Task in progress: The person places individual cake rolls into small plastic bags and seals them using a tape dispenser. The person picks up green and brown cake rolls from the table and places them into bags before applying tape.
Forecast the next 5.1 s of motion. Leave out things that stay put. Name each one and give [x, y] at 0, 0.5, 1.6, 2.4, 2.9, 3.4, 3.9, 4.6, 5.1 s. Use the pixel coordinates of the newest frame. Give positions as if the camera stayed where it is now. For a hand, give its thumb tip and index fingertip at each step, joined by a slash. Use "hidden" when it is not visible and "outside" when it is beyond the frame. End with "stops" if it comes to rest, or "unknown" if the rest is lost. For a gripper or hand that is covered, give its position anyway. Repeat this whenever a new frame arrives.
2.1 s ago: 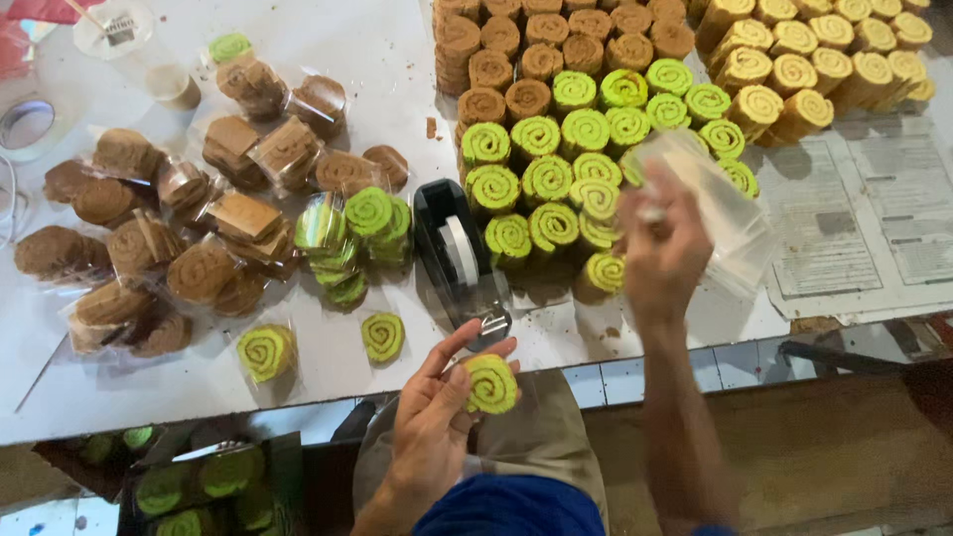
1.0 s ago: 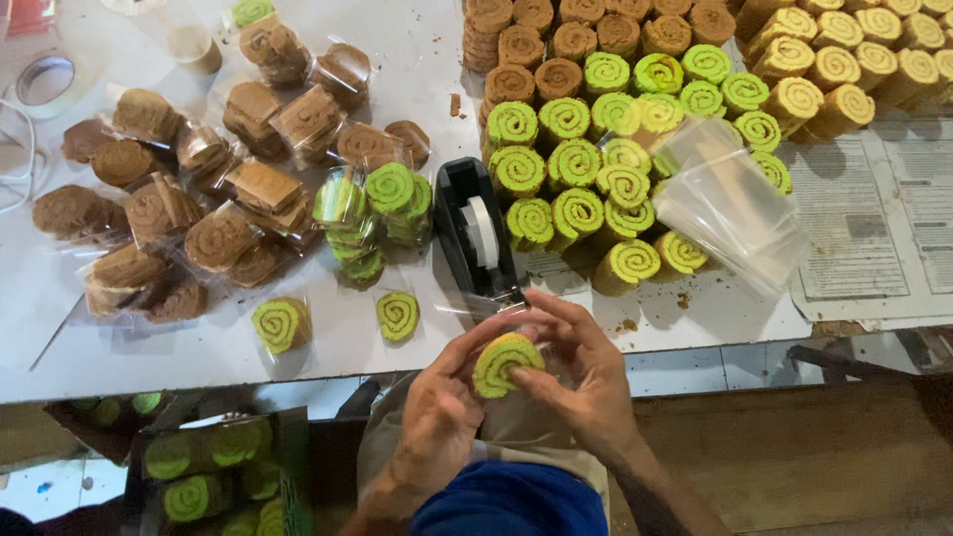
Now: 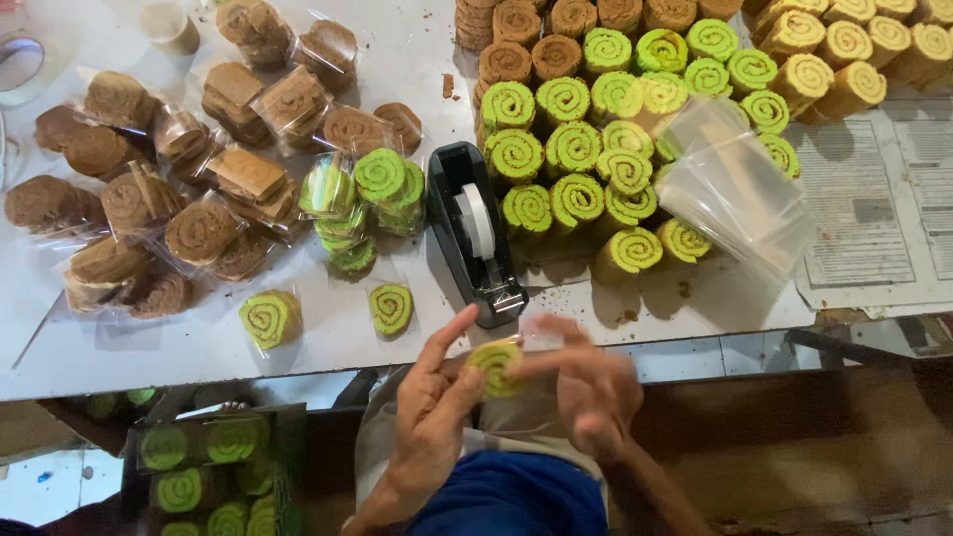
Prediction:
green cake roll slice: [496, 368] [474, 366] [490, 387] [392, 309] stops
green cake roll slice: [625, 171] [625, 171] [625, 171] [625, 171] [625, 171] [625, 171] [625, 171] [626, 169] [498, 340]
small clear plastic bag: [496, 365] [467, 360] [486, 384] [392, 307] stops
small clear plastic bag: hidden hidden hidden hidden hidden [709, 138] [460, 349] [434, 389] [447, 363]
left hand: [477, 372]/[472, 307] [452, 371]/[441, 308] [466, 387]/[460, 325] [364, 371]/[346, 314] [409, 373]/[423, 344] [424, 374]/[441, 348] [419, 396]/[432, 327] [438, 372]/[434, 329] [411, 357]/[445, 327]
right hand: [583, 428]/[523, 375] [508, 298]/[505, 301] [515, 432]/[540, 356] [605, 342]/[610, 333] [612, 158]/[618, 143] [642, 124]/[644, 89] [450, 413]/[413, 400] [624, 169]/[648, 124] [510, 368]/[512, 303]

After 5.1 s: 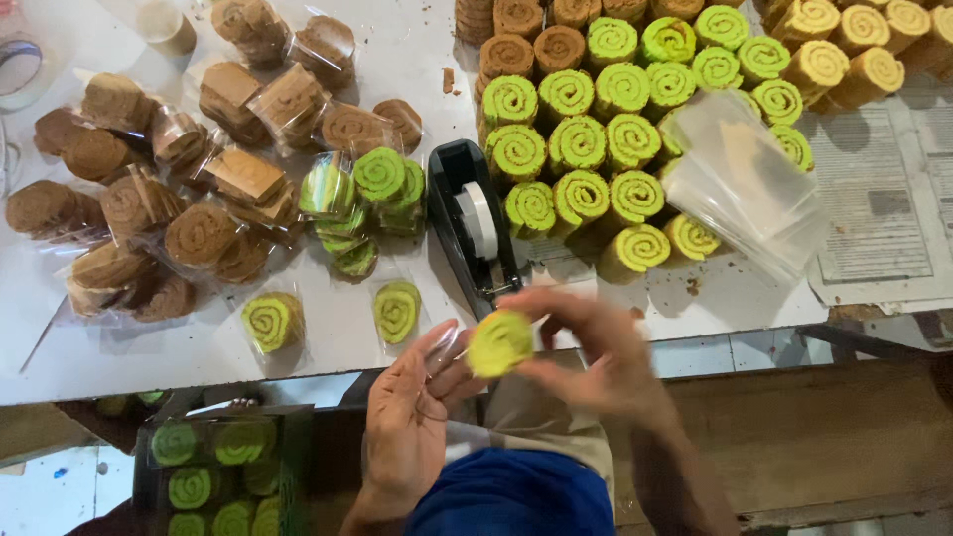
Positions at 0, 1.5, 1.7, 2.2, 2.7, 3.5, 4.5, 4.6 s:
green cake roll slice: [500, 342] [504, 390] [494, 392] [474, 383] [427, 361] [448, 365] [392, 299] [393, 299]
small clear plastic bag: [451, 362] [504, 391] [499, 400] [471, 380] [423, 356] [448, 360] [392, 299] [393, 299]
left hand: [414, 356]/[449, 325] [496, 413]/[468, 328] [490, 412]/[469, 327] [457, 388]/[442, 322] [407, 362]/[390, 315] [430, 387]/[419, 353] [434, 338]/[415, 296] [419, 330]/[416, 296]
right hand: [514, 368]/[516, 302] [548, 419]/[512, 337] [536, 465]/[530, 434] [535, 424]/[495, 389] [506, 293]/[507, 296] [474, 385]/[484, 396] [464, 389]/[444, 367] [464, 378]/[443, 365]

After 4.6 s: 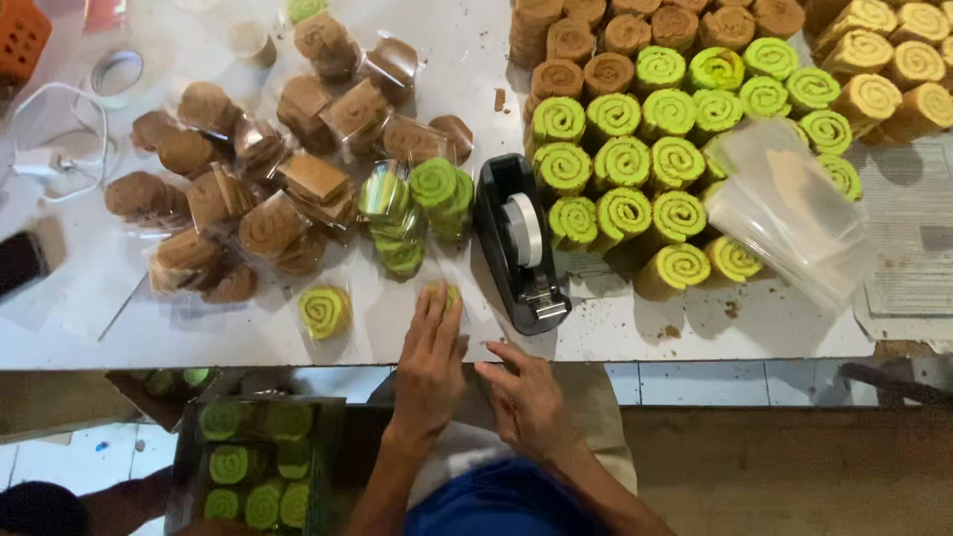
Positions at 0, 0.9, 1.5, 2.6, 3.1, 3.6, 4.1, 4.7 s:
green cake roll slice: [441, 299] [436, 304] [323, 309] stops
small clear plastic bag: [441, 299] [436, 301] [323, 309] stops
small clear plastic bag: hidden hidden hidden [770, 199] [820, 233] [527, 390] [499, 414] [496, 411]
left hand: [460, 333]/[460, 300] [448, 334]/[443, 307] [367, 319]/[321, 296] [506, 391]/[517, 382] [518, 396]/[526, 372] [455, 368]/[451, 331] [466, 383]/[468, 359] [469, 377]/[477, 364]
right hand: [500, 382]/[482, 367] [471, 349]/[478, 299] [546, 400]/[530, 393] [787, 204]/[780, 203] [918, 215]/[887, 209] [594, 413]/[582, 418] [649, 372]/[639, 406] [695, 300]/[767, 238]

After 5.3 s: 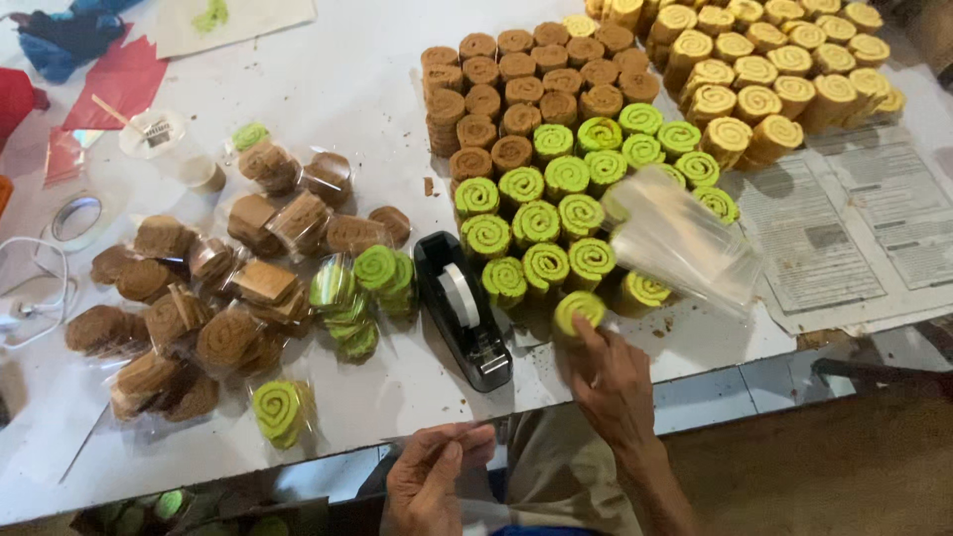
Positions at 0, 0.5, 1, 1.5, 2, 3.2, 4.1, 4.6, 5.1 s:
green cake roll slice: [579, 313] [559, 324] [565, 326] [474, 421] [471, 441] [465, 442] [459, 443] [462, 432] [397, 394]
small clear plastic bag: [474, 476] [473, 468] [475, 465] [460, 417] [472, 450] [474, 452] [466, 443] [464, 426] [400, 390]
left hand: [456, 449]/[460, 431] [450, 444]/[457, 426] [472, 444]/[485, 428] [464, 435]/[458, 387] [467, 463]/[465, 406] [462, 506]/[447, 392] [440, 447]/[431, 396] [451, 454]/[425, 412] [398, 420]/[374, 386]
right hand: [563, 362]/[577, 317] [561, 375]/[569, 320] [563, 351]/[543, 332] [486, 449]/[469, 418] [490, 494]/[484, 473] [528, 498]/[507, 460] [507, 386]/[509, 391] [475, 456]/[494, 474] [550, 411]/[539, 421]

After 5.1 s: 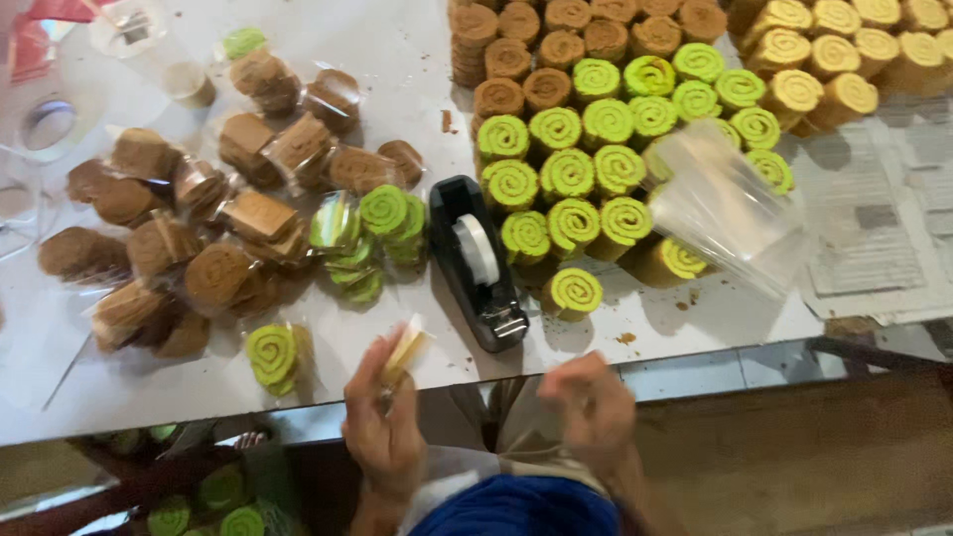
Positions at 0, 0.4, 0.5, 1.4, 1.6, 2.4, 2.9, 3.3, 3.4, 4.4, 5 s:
green cake roll slice: [575, 290] [575, 290] [575, 290] [572, 288] [574, 290] [504, 399] [463, 398] [471, 410] [467, 411] stops
small clear plastic bag: hidden hidden [706, 186] [452, 431] [455, 433] [482, 417] [465, 406] [472, 415] stops
left hand: [403, 381]/[379, 344] [418, 378]/[408, 344] [414, 382]/[405, 346] [412, 410]/[423, 395] [435, 410]/[441, 383] [452, 396]/[470, 351] [445, 408]/[432, 335] [433, 455]/[473, 371] [477, 449]/[465, 361] [468, 423]/[443, 341] [468, 420]/[450, 345]
right hand: [563, 381]/[550, 390] [733, 222]/[747, 183] [719, 221]/[724, 211] [533, 330]/[548, 283] [570, 341]/[555, 287] [498, 437]/[484, 413] [516, 413]/[513, 407] [489, 412]/[497, 360] [473, 415]/[496, 328] [516, 504]/[461, 413] [535, 489]/[476, 409]

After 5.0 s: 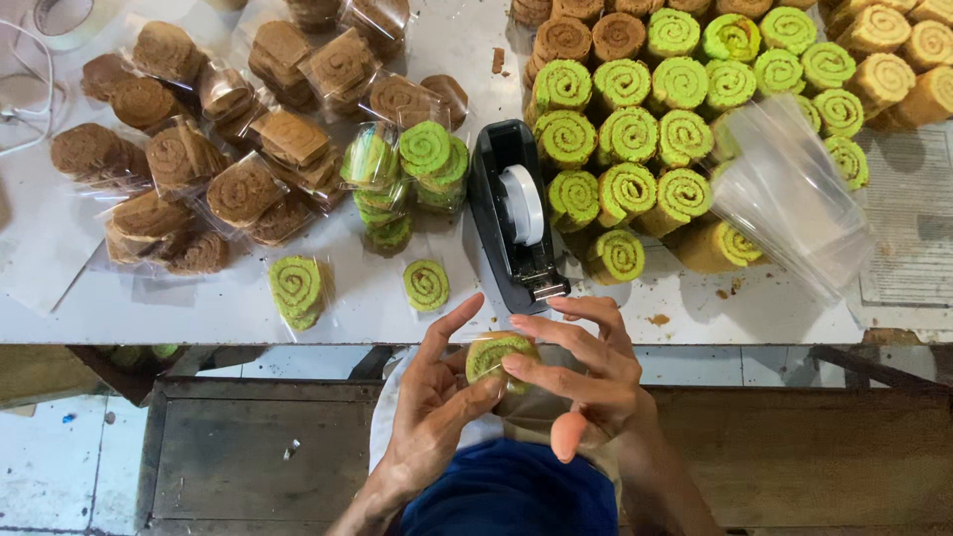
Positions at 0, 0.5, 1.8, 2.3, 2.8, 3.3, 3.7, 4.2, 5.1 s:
green cake roll slice: [500, 362] [487, 353] [478, 345] [491, 367] [428, 285] stops
small clear plastic bag: [506, 368] [487, 353] [475, 337] [493, 361] [428, 285] stops
small clear plastic bag: hidden hidden hidden hidden hidden [774, 167] [812, 207] [492, 374] [471, 390]
left hand: [496, 377]/[483, 299] [463, 357]/[455, 290] [449, 372]/[425, 316] [469, 364]/[474, 303] [415, 314]/[427, 265] [407, 345]/[415, 287] [446, 363]/[464, 332] [453, 364]/[458, 326] [451, 353]/[463, 337]
right hand: [570, 457]/[506, 367] [589, 328]/[597, 284] [512, 388]/[516, 390] [487, 391]/[490, 381] [547, 387]/[536, 374] [780, 197]/[799, 160] [861, 202]/[851, 203] [506, 399]/[528, 345] [605, 290]/[608, 245]

